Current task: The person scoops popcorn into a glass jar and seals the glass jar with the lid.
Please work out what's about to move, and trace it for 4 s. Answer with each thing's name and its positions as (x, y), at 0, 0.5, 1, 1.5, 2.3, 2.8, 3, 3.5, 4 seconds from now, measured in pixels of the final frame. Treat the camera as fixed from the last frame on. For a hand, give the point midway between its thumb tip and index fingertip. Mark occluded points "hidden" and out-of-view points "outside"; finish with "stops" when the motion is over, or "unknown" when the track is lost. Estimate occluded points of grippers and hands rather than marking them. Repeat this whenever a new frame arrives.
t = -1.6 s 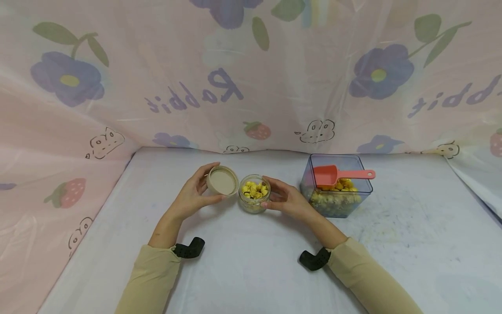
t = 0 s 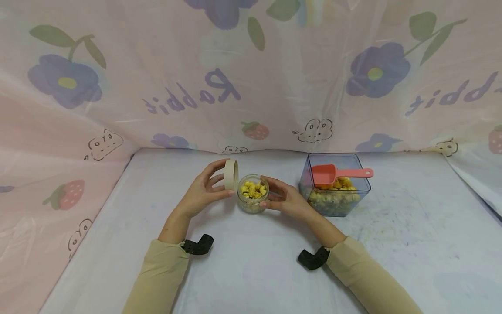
beige round jar lid: (231, 174) (236, 176) (242, 178) (247, 181) (250, 183) (252, 184) stops
left hand: (233, 178) (237, 178) (242, 180) (247, 182) (250, 185) stops

